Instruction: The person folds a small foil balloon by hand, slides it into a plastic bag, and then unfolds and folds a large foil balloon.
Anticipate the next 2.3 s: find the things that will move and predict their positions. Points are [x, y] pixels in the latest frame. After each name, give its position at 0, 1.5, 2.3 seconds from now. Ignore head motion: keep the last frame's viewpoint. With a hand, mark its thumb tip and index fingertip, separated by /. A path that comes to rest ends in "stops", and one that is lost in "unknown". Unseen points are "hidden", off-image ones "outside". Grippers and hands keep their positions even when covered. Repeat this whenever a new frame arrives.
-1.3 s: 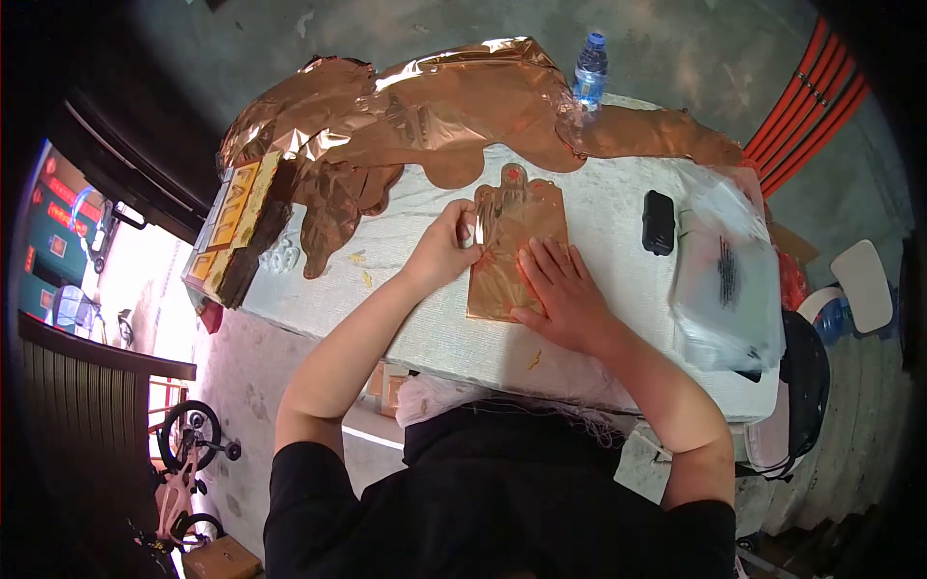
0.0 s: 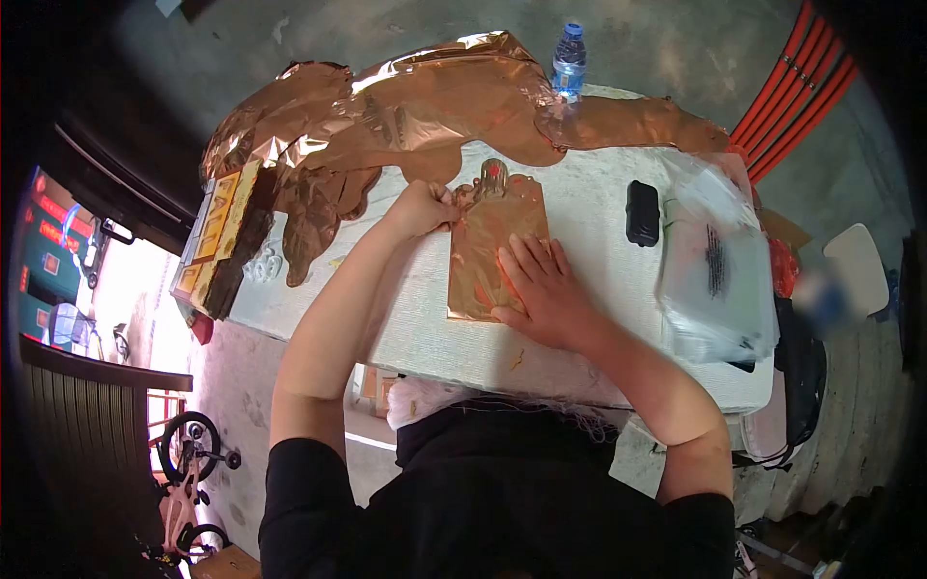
small copper foil balloon: [497, 243] [499, 279] [505, 323]
left hand: [461, 218]/[443, 221] [451, 261]/[445, 268] [447, 306]/[466, 282]

